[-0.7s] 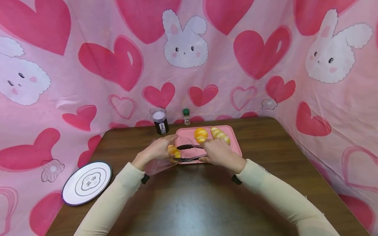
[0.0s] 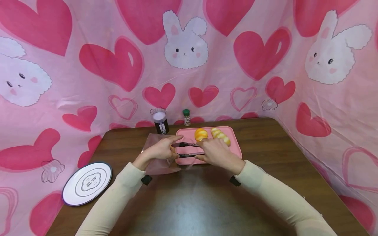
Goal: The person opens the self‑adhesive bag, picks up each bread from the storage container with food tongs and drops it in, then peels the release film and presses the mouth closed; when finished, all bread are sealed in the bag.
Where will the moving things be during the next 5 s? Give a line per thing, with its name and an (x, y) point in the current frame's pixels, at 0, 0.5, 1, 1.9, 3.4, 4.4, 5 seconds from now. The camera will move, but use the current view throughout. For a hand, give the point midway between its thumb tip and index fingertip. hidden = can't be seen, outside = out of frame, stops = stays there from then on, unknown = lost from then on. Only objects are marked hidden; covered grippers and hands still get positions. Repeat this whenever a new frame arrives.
black-tipped metal tongs: (194, 150) (191, 149) (190, 149) (188, 148) (191, 149) (204, 144) (216, 135)
golden croissant: (172, 150) (161, 142) (159, 143) (159, 142) (167, 160) (161, 157) (160, 156)
left hand: (181, 148) (185, 147) (185, 145) (185, 145) (178, 144) (173, 141) (172, 140)
right hand: (196, 153) (194, 153) (192, 152) (191, 151) (194, 152) (206, 146) (220, 136)

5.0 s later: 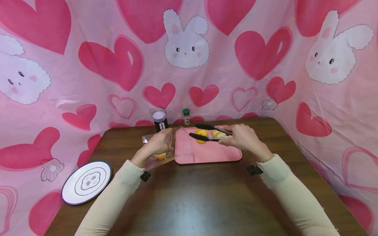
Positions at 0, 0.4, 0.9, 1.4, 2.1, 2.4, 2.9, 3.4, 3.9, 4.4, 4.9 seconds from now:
black-tipped metal tongs: (217, 134) (220, 137) (217, 139) (217, 141) (217, 140) (218, 137) (216, 135) (212, 142) (206, 144) (203, 146) (200, 147)
golden croissant: (201, 135) (201, 135) (201, 135) (199, 136) (197, 137) (196, 131) (188, 127) (183, 139) (182, 143) (181, 146) (178, 147)
right hand: (220, 136) (225, 141) (223, 144) (223, 147) (222, 143) (226, 140) (225, 138) (219, 145) (213, 147) (211, 149) (205, 150)

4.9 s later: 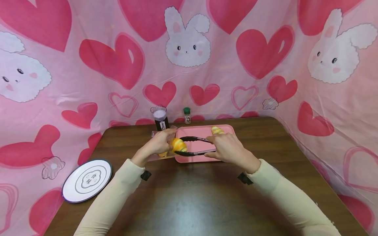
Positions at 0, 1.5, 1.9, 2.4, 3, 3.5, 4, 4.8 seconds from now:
clear plastic bag: (161, 157) (161, 158) (162, 158) (164, 158) (171, 160) (161, 159) (161, 158) (162, 155)
black-tipped metal tongs: (200, 146) (194, 147) (195, 148) (193, 147) (189, 145) (189, 145) (192, 145) (208, 139)
golden croissant: (179, 146) (176, 151) (175, 152) (170, 156) (170, 157) (169, 156) (172, 153) (171, 149)
left hand: (174, 140) (178, 140) (179, 139) (180, 141) (183, 141) (176, 140) (175, 140) (172, 139)
right hand: (206, 150) (198, 150) (201, 152) (197, 150) (194, 150) (192, 147) (196, 146) (214, 140)

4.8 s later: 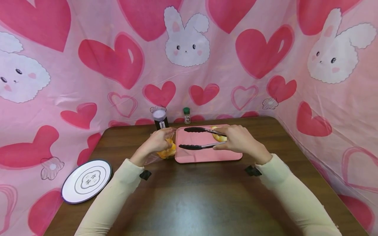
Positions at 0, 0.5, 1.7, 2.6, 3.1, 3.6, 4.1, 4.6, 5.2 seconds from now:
black-tipped metal tongs: (208, 139) (226, 133) (240, 141) (231, 141) (225, 144) (218, 146) (209, 146) (202, 146) (200, 144)
long striped bread roll: (220, 136) (220, 136) (220, 135) (203, 134) (191, 138) (187, 144) (182, 144) (179, 145) (179, 144)
right hand: (214, 140) (230, 136) (246, 145) (239, 145) (235, 148) (228, 149) (217, 151) (208, 151) (207, 151)

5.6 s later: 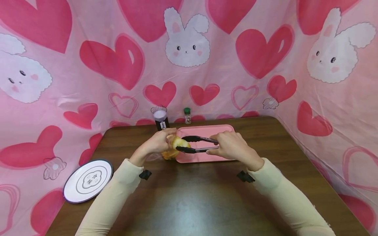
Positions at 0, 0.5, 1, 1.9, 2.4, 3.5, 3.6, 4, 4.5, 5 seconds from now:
long striped bread roll: (180, 144) (180, 145) (179, 144) (178, 143) (175, 141) (175, 141) (175, 141) (173, 140) (166, 139) (167, 142)
right hand: (209, 150) (208, 146) (208, 150) (208, 151) (210, 150) (205, 148) stops

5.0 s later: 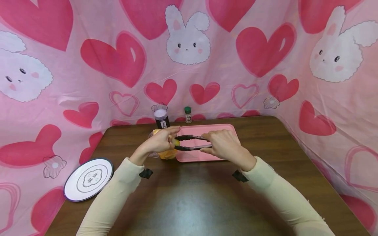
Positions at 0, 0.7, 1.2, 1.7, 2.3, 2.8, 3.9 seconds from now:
clear plastic bag: (164, 154) (163, 154) (163, 155) (162, 155) (163, 153) (165, 152) (162, 146)
black-tipped metal tongs: (197, 142) (195, 141) (195, 141) (197, 142) (207, 141) (228, 128) (253, 134)
long striped bread roll: (168, 140) (156, 134) (155, 134) (172, 143) (171, 142) (171, 143) (166, 138)
left hand: (176, 138) (177, 138) (177, 139) (174, 138) (172, 137) (172, 136) (166, 132)
right hand: (202, 146) (201, 145) (200, 145) (201, 144) (215, 142) (234, 132) (259, 140)

